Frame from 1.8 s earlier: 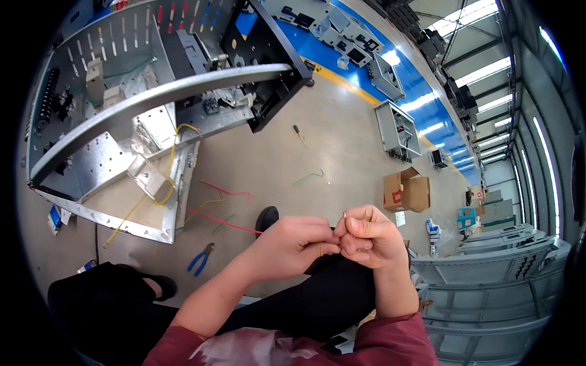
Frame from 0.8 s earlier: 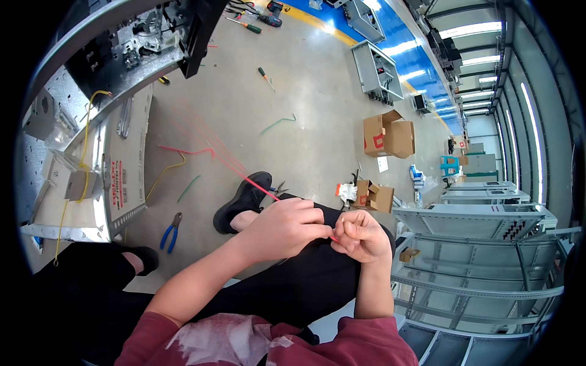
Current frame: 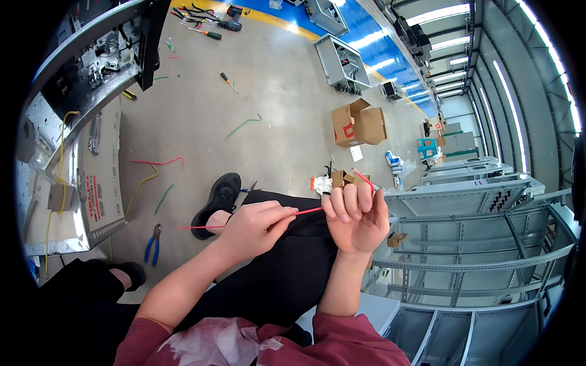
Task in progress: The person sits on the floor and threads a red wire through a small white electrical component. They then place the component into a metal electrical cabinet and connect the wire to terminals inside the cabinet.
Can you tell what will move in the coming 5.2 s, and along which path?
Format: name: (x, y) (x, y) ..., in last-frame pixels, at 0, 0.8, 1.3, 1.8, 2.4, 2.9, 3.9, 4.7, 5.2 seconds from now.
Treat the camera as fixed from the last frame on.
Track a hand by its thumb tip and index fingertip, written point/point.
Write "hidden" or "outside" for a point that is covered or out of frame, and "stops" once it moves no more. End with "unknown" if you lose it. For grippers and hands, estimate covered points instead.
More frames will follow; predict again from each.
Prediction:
long red wire: (299, 213) (232, 163) (378, 179) (378, 215) (353, 203) (351, 286) (338, 216) (285, 134) (293, 109)
left hand: (292, 219)/(294, 213) (282, 209)/(290, 202) (295, 218)/(293, 223) (292, 224)/(296, 228) (297, 236)/(305, 202) (324, 281)/(329, 263) (258, 197)/(261, 212) (228, 157)/(212, 173) (208, 130)/(213, 151)
right hand: (381, 188)/(368, 211) (303, 206)/(313, 216) (343, 205)/(334, 228) (332, 235)/(333, 245) (276, 230)/(295, 249) (266, 221)/(278, 228) (317, 193)/(300, 204) (288, 126)/(276, 133) (291, 102)/(273, 108)

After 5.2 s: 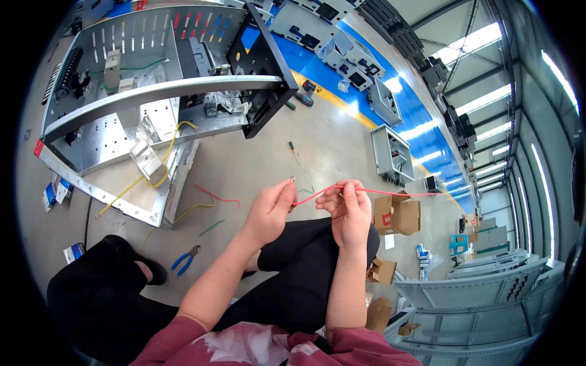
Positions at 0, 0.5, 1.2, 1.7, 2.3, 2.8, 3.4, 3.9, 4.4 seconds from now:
long red wire: (353, 188) (366, 196) (365, 202) (373, 206) (368, 212) (369, 212) (358, 217) (360, 214) (356, 208)
left hand: (294, 186)/(290, 202) (309, 200)/(298, 208) (303, 209)/(294, 217) (311, 221)/(302, 224) (312, 221)/(301, 227) (307, 214)/(300, 225) (291, 206)/(280, 224) (297, 206)/(286, 220) (289, 212)/(283, 220)
right hand: (352, 184)/(339, 185) (348, 191)/(343, 189) (343, 200)/(339, 197) (346, 202)/(348, 197) (345, 210)/(345, 203) (345, 209)/(343, 204) (339, 210)/(334, 206) (338, 207)/(330, 204) (337, 207)/(330, 199)

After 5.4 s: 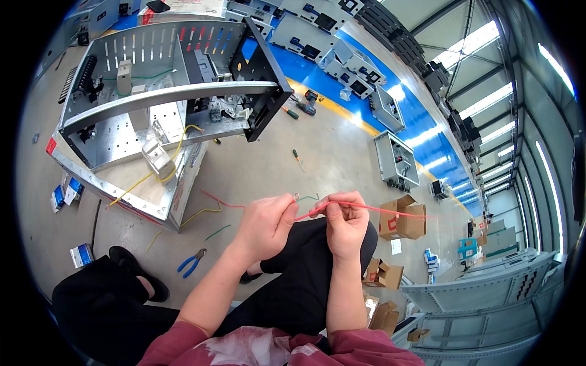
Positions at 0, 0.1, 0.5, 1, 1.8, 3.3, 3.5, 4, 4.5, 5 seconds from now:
long red wire: (357, 205) (359, 204) (357, 210) (360, 211) (354, 210) (363, 203) (361, 209) (355, 205) (338, 211) (374, 53)
left hand: (295, 205)/(286, 211) (295, 205)/(287, 212) (295, 205)/(287, 214) (294, 206)/(290, 218) (303, 211)/(298, 215) (287, 233)/(277, 238) (284, 231)/(274, 233) (276, 215)/(274, 215) (262, 211)/(263, 212) (252, 202)/(275, 199)
right hand: (332, 204)/(332, 198) (331, 203)/(331, 197) (317, 209)/(322, 200) (333, 206)/(326, 199) (334, 207)/(332, 201) (377, 197)/(379, 188) (380, 199)/(386, 188) (378, 196)/(387, 183) (416, 212)/(424, 207) (378, 166)/(378, 158)

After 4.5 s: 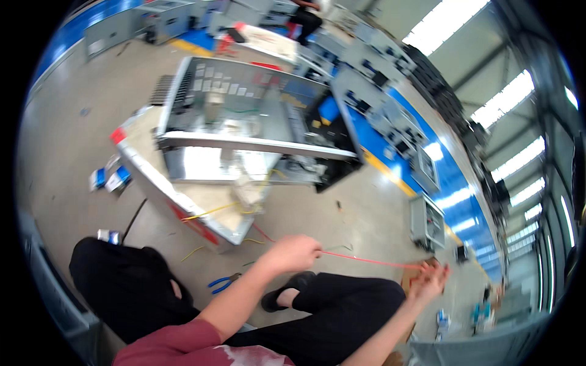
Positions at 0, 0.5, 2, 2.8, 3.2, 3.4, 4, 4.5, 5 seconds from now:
long red wire: (380, 263) (442, 160) (383, 198) (379, 220) (383, 216) (380, 218) (383, 217) (390, 192) (383, 215)
white current transformer block: (215, 135) (215, 135) (412, 183) (453, 213) (447, 211) (453, 213) (430, 203) (346, 220) (335, 232)
left hand: (317, 255)/(316, 255) (337, 252)/(352, 251) (308, 239)/(315, 229) (306, 234)/(311, 228) (309, 235)/(313, 228) (305, 235)/(310, 228) (314, 236)/(318, 229) (332, 232)/(336, 235) (334, 235)/(327, 239)
right hand: (443, 268)/(450, 264) (420, 229)/(421, 222) (422, 183)/(417, 173) (458, 213)/(450, 197) (455, 203)/(447, 187) (459, 210)/(457, 195) (434, 191)/(425, 182) (357, 192)/(341, 190) (353, 202)/(332, 203)

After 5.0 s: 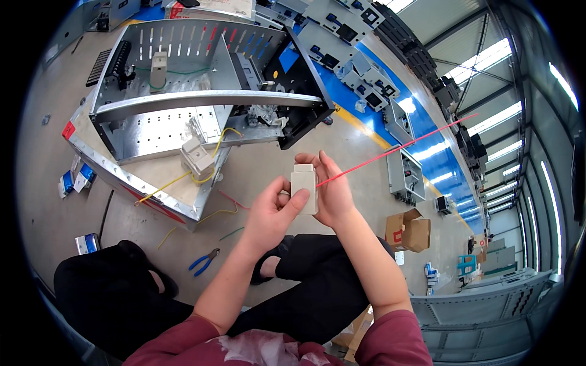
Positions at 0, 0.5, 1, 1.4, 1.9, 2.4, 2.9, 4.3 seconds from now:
long red wire: (357, 167) (350, 164) (356, 168) (358, 168) (374, 175) (368, 173) (376, 178) (390, 185)
white current transformer block: (304, 188) (307, 185) (314, 192) (334, 195) (335, 194) (332, 197) (336, 192) (356, 198)
left hand: (303, 192)/(296, 198) (314, 207)/(299, 203) (321, 222)/(308, 213) (327, 248)/(327, 209) (309, 222)/(303, 207) (295, 216)/(313, 215) (306, 231)/(300, 211) (291, 197)/(309, 218)
right hand: (322, 154)/(298, 157) (321, 195)/(310, 166) (325, 208)/(315, 169) (350, 195)/(319, 182) (354, 206)/(330, 164) (360, 214)/(326, 163) (364, 198)/(335, 163) (363, 201)/(361, 173)

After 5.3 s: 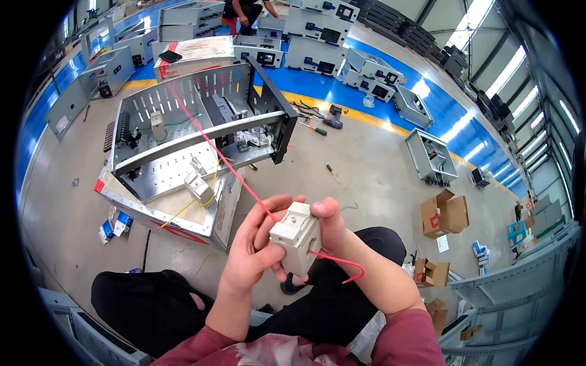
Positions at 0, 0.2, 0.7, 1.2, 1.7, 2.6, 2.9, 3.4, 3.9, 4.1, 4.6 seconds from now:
long red wire: (247, 188) (240, 204) (233, 214) (254, 224) (267, 227) (307, 259) (304, 250) (295, 245) (280, 242) stops
white current transformer block: (297, 238) (301, 234) (316, 226) (305, 214) (314, 214) (348, 226) (335, 228) (323, 230) (308, 234) stops
left hand: (280, 248)/(284, 201) (288, 242)/(273, 212) (271, 221)/(293, 214) (269, 218)/(293, 204) (281, 220)/(300, 205) (340, 239)/(341, 235) (330, 237)/(331, 235) (314, 235)/(317, 235) (297, 233)/(301, 236) (296, 235)/(300, 239) (312, 240)/(303, 234)
right hand: (314, 204)/(257, 228) (311, 191)/(259, 220) (322, 176)/(289, 204) (331, 185)/(310, 186) (322, 228)/(311, 190) (350, 238)/(347, 215) (345, 226)/(337, 219) (333, 222)/(324, 220) (316, 226)/(311, 225) (317, 230)/(313, 230) (317, 229)/(314, 230)

